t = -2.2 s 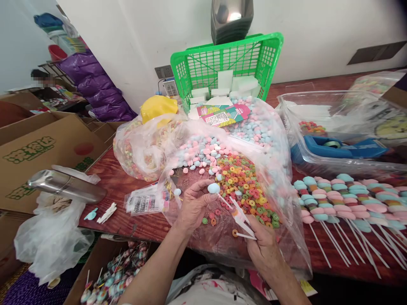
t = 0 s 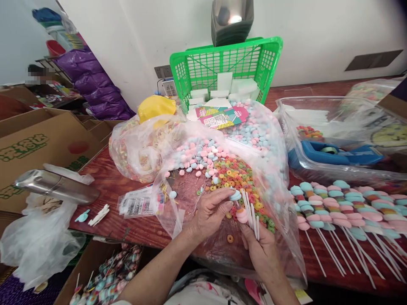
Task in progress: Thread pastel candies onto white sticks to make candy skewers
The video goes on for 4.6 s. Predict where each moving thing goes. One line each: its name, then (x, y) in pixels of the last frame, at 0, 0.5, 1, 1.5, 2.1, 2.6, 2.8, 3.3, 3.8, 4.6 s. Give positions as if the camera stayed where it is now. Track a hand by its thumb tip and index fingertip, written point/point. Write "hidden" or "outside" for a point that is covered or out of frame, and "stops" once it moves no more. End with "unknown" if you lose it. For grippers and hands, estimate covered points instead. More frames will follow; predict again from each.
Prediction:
bunch of white sticks: (252, 218) (253, 219) (266, 219) (253, 220) (247, 220) (237, 227) (240, 226) (239, 230) (235, 224) (242, 227)
candy skewer stick: (242, 213) (240, 219) (250, 211) (240, 214) (236, 214) (227, 221) (231, 219) (232, 219) (228, 219) (237, 222)
blue pastel candy: (235, 197) (233, 209) (247, 204) (237, 207) (233, 207) (223, 213) (227, 212) (228, 212) (225, 211) (236, 216)
pink pastel candy: hidden hidden hidden (182, 169) (194, 179) (208, 191) (212, 194) (218, 194) (223, 197) (233, 203)
left hand: (229, 203)/(236, 192) (235, 221)/(246, 213) (201, 175)/(200, 178) (188, 169)/(187, 174) (186, 176)/(188, 177) (212, 195)/(209, 185) (216, 198)/(211, 186) (222, 200)/(221, 189) (223, 201)/(228, 197) (235, 213)/(243, 206)
right hand: (241, 223)/(238, 233) (237, 227)/(242, 241) (248, 223)/(248, 231) (243, 226)/(245, 242) (242, 229)/(233, 226) (235, 235)/(228, 232) (239, 235)/(230, 235) (244, 237)/(232, 234) (232, 233)/(223, 226) (236, 231)/(229, 235)

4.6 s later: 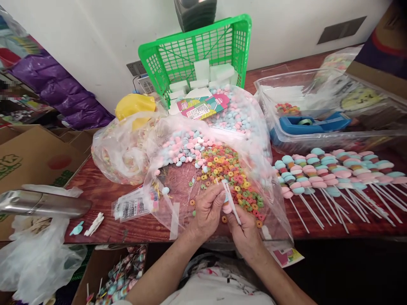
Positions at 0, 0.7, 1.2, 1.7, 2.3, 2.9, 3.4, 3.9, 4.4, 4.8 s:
bunch of white sticks: (233, 207) (233, 204) (234, 207) (267, 189) (265, 193) (245, 198) (235, 204) (232, 209) (233, 209) (238, 196)
candy skewer stick: (227, 204) (220, 199) (220, 207) (248, 186) (246, 189) (233, 195) (226, 202) (224, 202) (226, 208) (228, 195)
blue pastel candy: (226, 198) (217, 195) (214, 203) (244, 180) (242, 183) (229, 190) (220, 197) (219, 197) (224, 205) (226, 192)
pink pastel candy: (221, 187) (209, 185) (200, 194) (192, 191) (184, 188) stops
orange candy ring: hidden hidden hidden hidden hidden hidden (202, 188) (209, 191) (218, 188) (223, 187)
left hand: (223, 195)/(229, 187) (215, 188)/(214, 171) (212, 198)/(209, 197) (191, 187)/(193, 185) (221, 204)/(222, 206) (219, 203)/(228, 205) (204, 190)/(202, 185) (210, 197)/(210, 186) (218, 205)/(222, 200) (190, 191)/(193, 185)
right hand: (227, 212)/(222, 216) (224, 211)/(224, 222) (226, 213)/(221, 221) (250, 200)/(250, 210) (248, 201)/(248, 212) (240, 207)/(232, 205) (235, 214)/(231, 220) (235, 215)/(226, 215) (228, 217)/(220, 215) (232, 206)/(226, 204)

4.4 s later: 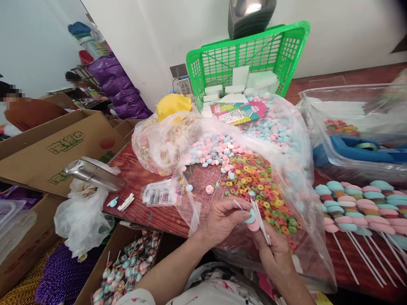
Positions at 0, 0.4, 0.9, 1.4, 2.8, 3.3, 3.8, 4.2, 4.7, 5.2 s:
bunch of white sticks: (261, 224) (268, 211) (253, 227) (254, 225) hidden outside (340, 244) (250, 222) (251, 221) (242, 224)
candy skewer stick: (252, 220) (256, 208) (242, 213) (246, 212) hidden outside hidden hidden hidden hidden
candy skewer stick: hidden hidden hidden hidden hidden hidden hidden hidden (233, 211) (225, 212)
blue pastel candy: (251, 217) (255, 203) (239, 209) (243, 210) hidden hidden hidden hidden hidden hidden
pink pastel candy: (209, 189) (214, 189) (222, 190) (232, 195) hidden hidden hidden hidden hidden hidden
orange candy ring: (248, 198) (251, 197) (234, 205) (239, 205) hidden hidden hidden hidden hidden hidden
left hand: (251, 215)/(254, 211) (214, 193)/(218, 188) (222, 188)/(225, 181) (233, 196)/(237, 189) (246, 171)/(257, 173) (233, 187)/(234, 185) (240, 211)/(245, 213) (205, 169)/(208, 168) (209, 168)/(207, 172) (207, 163)/(211, 162)
right hand: (254, 230)/(245, 226) (261, 220)/(253, 217) (258, 231)/(244, 222) (269, 235)/(252, 220) unknown

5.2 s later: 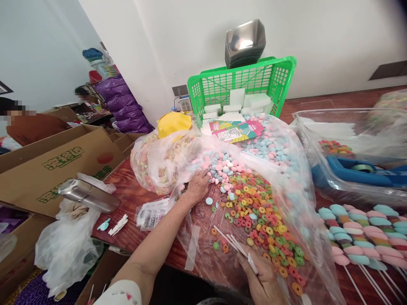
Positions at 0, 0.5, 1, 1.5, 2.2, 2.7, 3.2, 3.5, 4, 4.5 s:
bunch of white sticks: (245, 254) (246, 255) (263, 256) (269, 263) (259, 264) (267, 257) (265, 255) (265, 259) (280, 266) (320, 281)
candy skewer stick: (226, 239) (228, 239) (242, 237) (249, 241) (244, 246) (247, 243) (248, 244) (249, 250) (254, 244) (284, 247)
blue and pink pastel candy: hidden (205, 176) (225, 215) (231, 218) (226, 217) (233, 224) (233, 218) (235, 226) (260, 238) (285, 251)
left hand: (207, 182)/(211, 180) (208, 180)/(210, 175) (230, 222)/(223, 209) (238, 227)/(231, 210) (230, 225)/(226, 212) (234, 228)/(240, 224) (241, 228)/(236, 207) (239, 236)/(243, 219) (267, 274)/(278, 259) (238, 214)/(237, 213)
right hand: (239, 258)/(229, 245) (241, 256)/(230, 244) (256, 262)/(244, 247) (269, 271)/(253, 251) (263, 272)/(248, 253) (260, 267)/(248, 253) (256, 261)/(246, 247) (256, 265)/(246, 256) (264, 271)/(256, 263) (282, 260)/(277, 273)

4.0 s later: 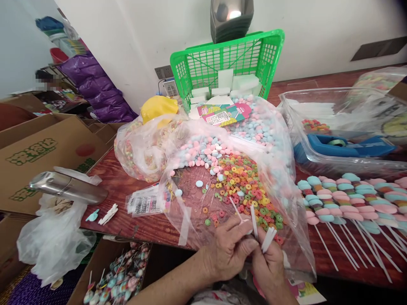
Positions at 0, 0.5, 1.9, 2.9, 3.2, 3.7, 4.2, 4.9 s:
bunch of white sticks: (262, 232) (293, 239) (248, 227) (243, 231) (259, 226) (252, 238) (249, 239) (247, 245)
candy skewer stick: (240, 217) (266, 216) (239, 216) (236, 224) (245, 218) (238, 222) (235, 223) (232, 226)
blue and pink pastel candy: (244, 211) (267, 219) (240, 218) (238, 227) (247, 220) (240, 224) (237, 225) (235, 228)
yellow-orange candy ring: hidden hidden (224, 195) (237, 209) (241, 213) (235, 218) (231, 219) (228, 223)
left hand: (250, 239)/(260, 226) (226, 193)/(225, 193) (223, 200)/(224, 194) (237, 227)/(232, 196) (209, 192)/(210, 185) (200, 187)/(206, 186) (201, 165)/(204, 169) (200, 165)/(203, 168)
right hand: (248, 238)/(241, 233) (264, 227)/(259, 238) (248, 231)/(236, 221) (246, 235)/(232, 228) (249, 231)/(242, 228) (249, 238)/(240, 224) (249, 237)/(237, 222) (247, 239)/(233, 227)

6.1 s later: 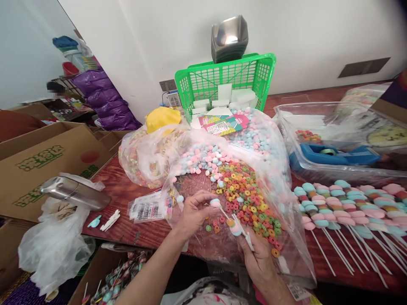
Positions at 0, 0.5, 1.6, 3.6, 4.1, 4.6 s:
bunch of white sticks: (245, 235) (246, 236) (247, 231) (284, 239) (280, 239) (275, 238)
candy skewer stick: (234, 226) (237, 226) (238, 225) (260, 216) (256, 217) (252, 218)
blue and pink pastel candy: (236, 229) (238, 228) (239, 227) (259, 222) (256, 223) (254, 225)
yellow-orange candy ring: (231, 223) (233, 222) (235, 220) (260, 217) (256, 218) (252, 219)
blue and pink pastel candy: (215, 203) (218, 200) (228, 206) (260, 209) (256, 209) (251, 210)
left hand: (218, 207)/(218, 197) (223, 208)/(219, 197) (230, 214)/(233, 199) (211, 196)/(218, 195) (218, 195)/(219, 198) (220, 194)/(222, 198)
right hand: (241, 237)/(232, 225) (249, 241)/(235, 227) (245, 236)/(237, 232) (255, 228)/(251, 237) unknown

